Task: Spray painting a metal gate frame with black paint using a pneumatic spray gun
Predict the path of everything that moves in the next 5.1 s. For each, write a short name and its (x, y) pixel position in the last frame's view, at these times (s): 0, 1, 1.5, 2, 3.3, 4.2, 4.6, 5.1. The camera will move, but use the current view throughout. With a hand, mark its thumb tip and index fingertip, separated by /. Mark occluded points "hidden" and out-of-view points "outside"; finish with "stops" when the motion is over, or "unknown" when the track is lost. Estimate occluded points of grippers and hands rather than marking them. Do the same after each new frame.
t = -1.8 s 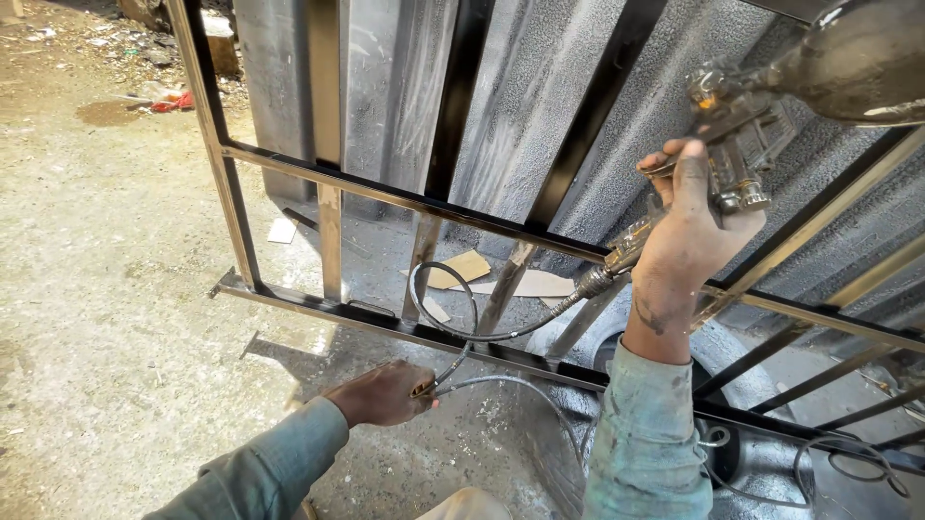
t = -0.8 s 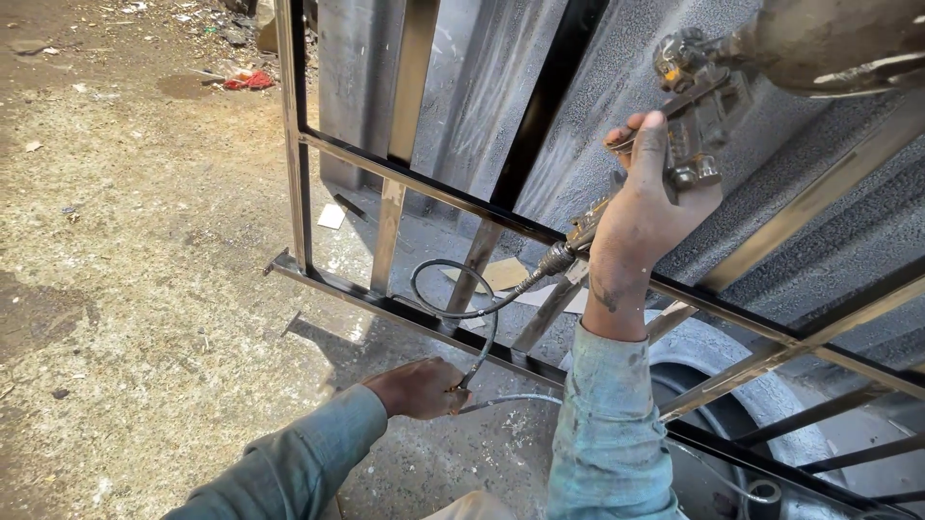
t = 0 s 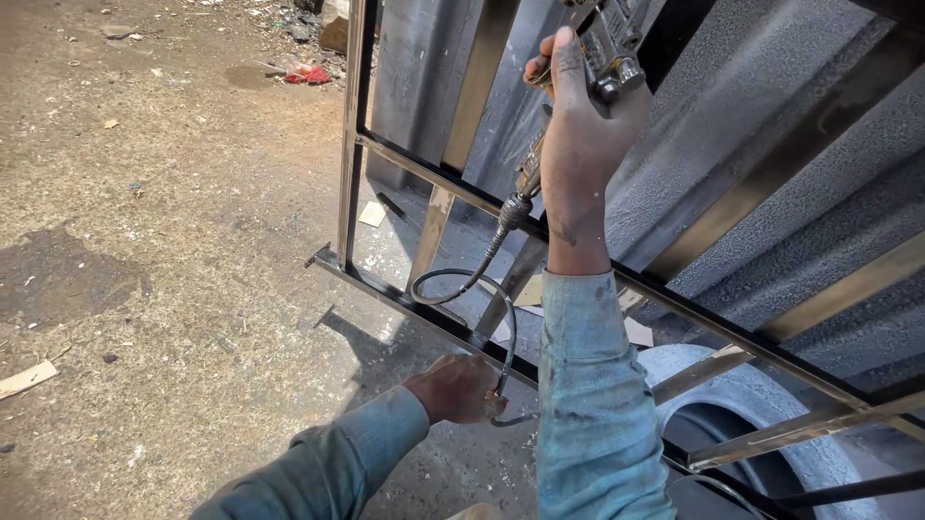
pneumatic spray gun with paint cup: (607, 36) (497, 78) (481, 194) (440, 102) (424, 163) (571, 273) (663, 343) (839, 450)
thin black air hose: (506, 306) (490, 318) (412, 339) (461, 320) (396, 365) (457, 361) (526, 489) outside
left hand: (503, 407)/(480, 399) (507, 416)/(479, 409) (498, 452)/(483, 443) (479, 433)/(460, 426) (484, 455)/(466, 445) (482, 479)/(473, 457) (493, 510)/(483, 492) outside/(478, 507)
right hand: (568, 32)/(550, 43) (461, 79)/(452, 91) (459, 244)/(457, 234) (413, 137)/(409, 151) (400, 206)/(402, 194) (534, 307)/(541, 290) (619, 367)/(621, 356) (781, 458)/(785, 446)

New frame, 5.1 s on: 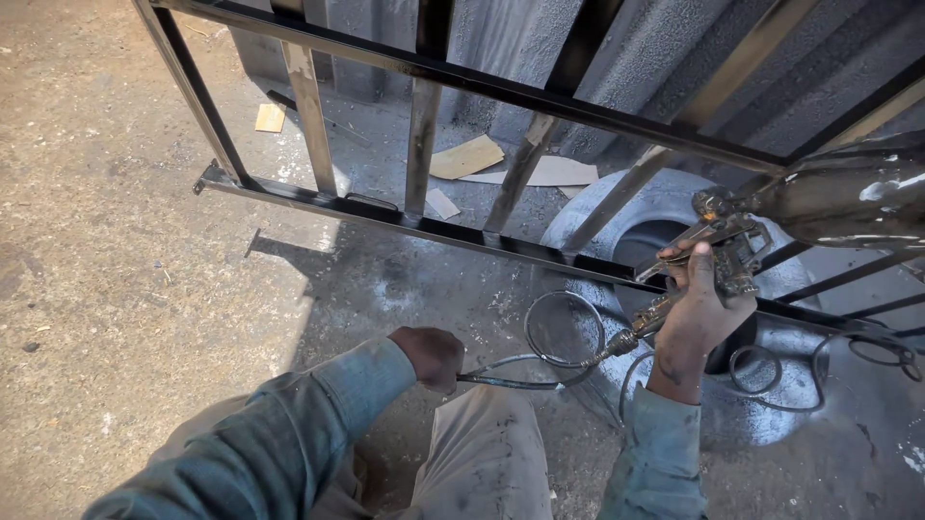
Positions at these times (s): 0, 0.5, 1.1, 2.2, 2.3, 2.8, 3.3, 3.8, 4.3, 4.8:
pneumatic spray gun with paint cup: (754, 220) (887, 270) (701, 210) (591, 183) (547, 162) (440, 118) (304, 63) (206, 49) (388, 126) (388, 194)
thin black air hose: (556, 381) (537, 309) (502, 315) (435, 327) (424, 329) (373, 314) (330, 291) (314, 295) (361, 313) (379, 352)
left hand: (446, 383)/(443, 371) (390, 359)/(388, 365) (404, 343)/(397, 326) (379, 327)/(366, 314) (372, 324)/(361, 311) (313, 336)/(315, 322) (291, 325)/(290, 311) (291, 324)/(295, 310) (328, 350)/(324, 330) (331, 366)/(329, 360)
right hand: (701, 244)/(706, 232) (821, 285)/(836, 296) (649, 245)/(655, 231) (550, 222)/(554, 210) (515, 212)/(521, 199) (418, 170)/(419, 157) (305, 123)/(304, 115) (213, 108)/(221, 92) (375, 169)/(374, 155) (378, 236)/(377, 227)

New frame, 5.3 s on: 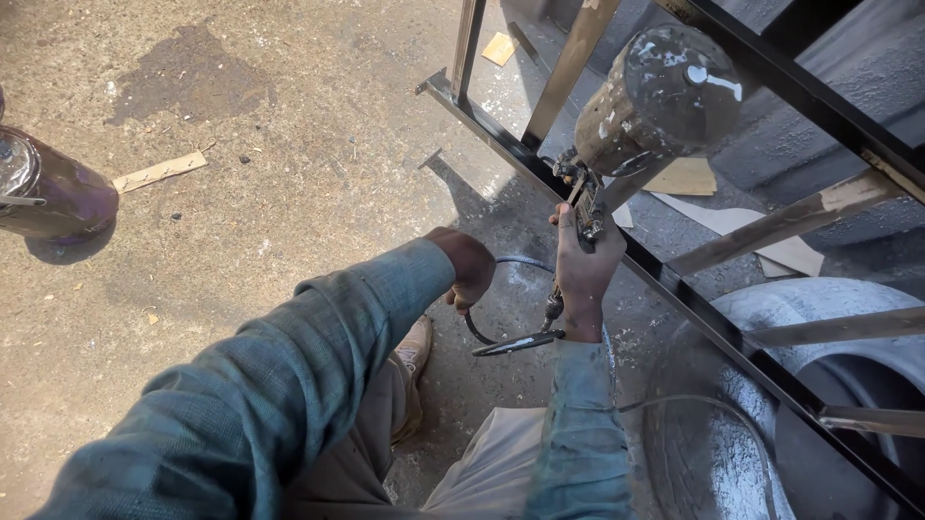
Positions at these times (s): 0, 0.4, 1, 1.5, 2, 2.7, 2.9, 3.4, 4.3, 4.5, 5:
pneumatic spray gun with paint cup: (596, 166) (654, 101) (628, 174) (624, 223) (783, 262) (667, 287) (671, 284) (789, 274) (675, 258) (691, 246) (641, 214)
thin black air hose: (494, 345) (519, 312) (523, 344) (527, 354) (560, 367) (548, 373) (553, 374) (571, 376) (560, 384) (569, 390) (557, 391)
left hand: (457, 309)/(456, 302) (467, 305)/(477, 303) (476, 292)/(472, 291) (481, 299)/(480, 292) (491, 311)/(488, 299) (485, 315)/(487, 305) (483, 317)/(484, 306) (488, 320)/(494, 316) (489, 316)/(496, 312) (491, 321)/(497, 317) (483, 325)/(489, 322)
right hand: (568, 206)/(574, 194) (614, 148)/(621, 127) (594, 212)/(592, 200) (594, 262)/(601, 251) (713, 292)/(737, 288) (625, 318)/(631, 314) (637, 315)/(640, 311) (710, 299)/(746, 299) (634, 298)/(636, 294) (648, 283)/(653, 278) (606, 259)/(611, 255)

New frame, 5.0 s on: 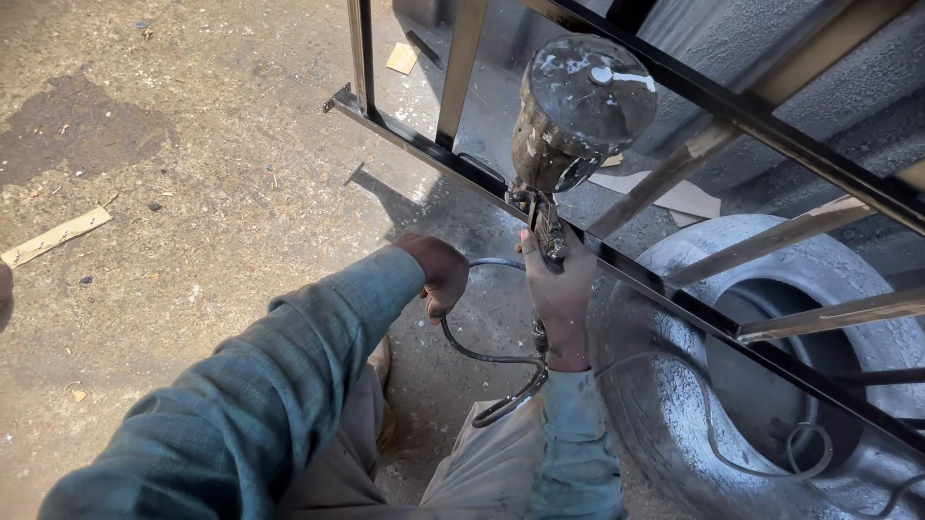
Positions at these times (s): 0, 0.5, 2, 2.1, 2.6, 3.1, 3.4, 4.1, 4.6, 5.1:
pneumatic spray gun with paint cup: (545, 185) (527, 171) (536, 183) (550, 199) (661, 268) (720, 302) (685, 304) (733, 289) (706, 311) (709, 302)
thin black air hose: (506, 360) (503, 344) (505, 342) (506, 344) (523, 358) (546, 351) (549, 351) (551, 362) (540, 361) (540, 363)
left hand: (427, 315)/(433, 311) (430, 316)/(437, 311) (436, 312)/(439, 304) (436, 312)/(440, 305) (439, 311)/(438, 304) (457, 309)/(453, 298) (461, 313)/(460, 307) (457, 313)/(462, 306) stops
right hand: (524, 230)/(528, 227) (519, 216)/(526, 212) (525, 225)/(535, 219) (533, 236)/(549, 231) (620, 300)/(622, 292) (679, 322)/(682, 310) (651, 331)/(651, 324) (691, 320)/(693, 308) (662, 329)/(664, 324) (666, 320)/(670, 319)

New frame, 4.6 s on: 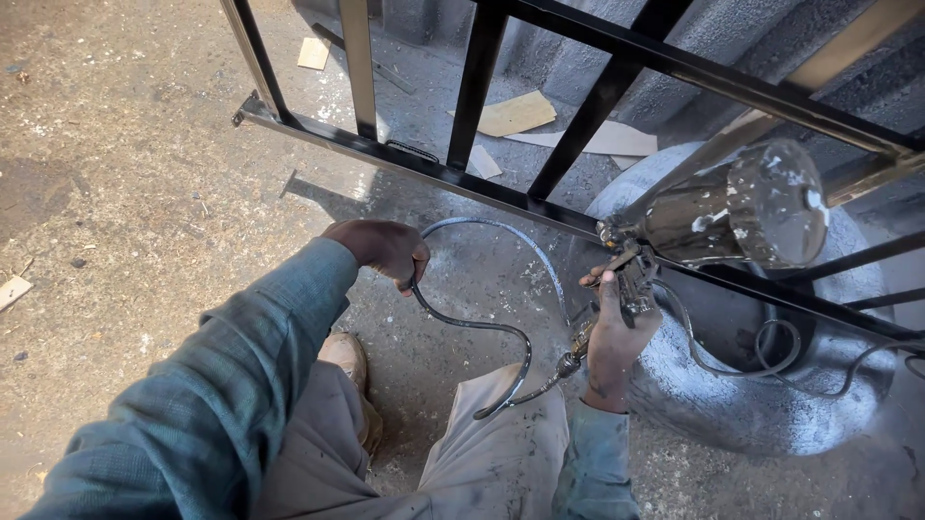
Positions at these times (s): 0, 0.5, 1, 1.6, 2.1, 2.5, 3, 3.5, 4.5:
pneumatic spray gun with paint cup: (643, 243) (644, 234) (654, 235) (653, 216) (606, 247) (606, 245) (649, 274) (722, 305) (833, 261)
thin black air hose: (499, 326) (499, 328) (501, 328) (499, 324) (495, 338) (496, 338) (511, 350) (535, 363) (561, 340)
left hand: (406, 294)/(410, 287) (406, 292)/(409, 287) (410, 294)/(413, 287) (406, 294)/(410, 285) (407, 293)/(412, 286) (406, 294)/(411, 287) (420, 308)/(424, 300) (472, 314)/(473, 308) (450, 301)/(463, 294)
right hand: (606, 270)/(609, 265) (608, 260)/(613, 258) (616, 267)/(621, 262) (609, 254)/(612, 242) (579, 274)/(592, 287) (580, 276)/(580, 288) (620, 309)/(635, 325) (685, 330)/(715, 347) (772, 288)/(770, 282)

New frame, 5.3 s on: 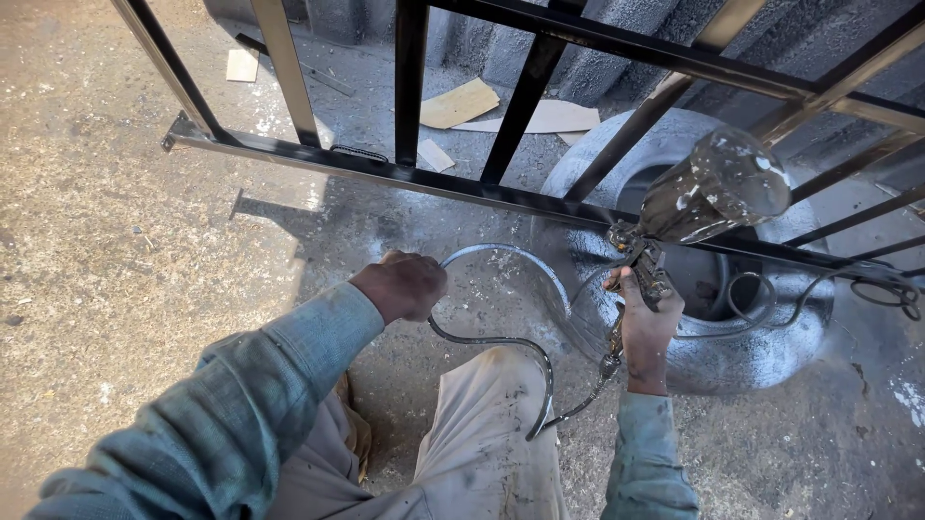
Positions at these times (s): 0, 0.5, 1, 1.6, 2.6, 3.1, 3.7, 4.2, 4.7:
pneumatic spray gun with paint cup: (650, 238) (752, 199) (663, 239) (721, 196) (651, 240) (682, 255) (889, 240) (756, 268) (725, 278)
thin black air hose: (513, 341) (526, 318) (513, 340) (520, 314) (514, 335) (520, 333) (590, 335) (586, 347) (580, 342)
left hand: (430, 296)/(427, 296) (415, 302)/(421, 306) (428, 296)/(426, 301) (418, 300)/(418, 301) (412, 307)/(413, 310) (423, 309)/(420, 300) (476, 353)/(466, 331) (519, 385)/(465, 379) (500, 356)/(473, 349)
right hand: (628, 271)/(626, 264) (704, 239)/(707, 235) (636, 269)/(637, 266) (676, 230)/(683, 216) (623, 262)/(633, 275) (653, 280)/(652, 280) (829, 268)/(852, 282) (722, 290)/(719, 292) (696, 300)/(697, 300)

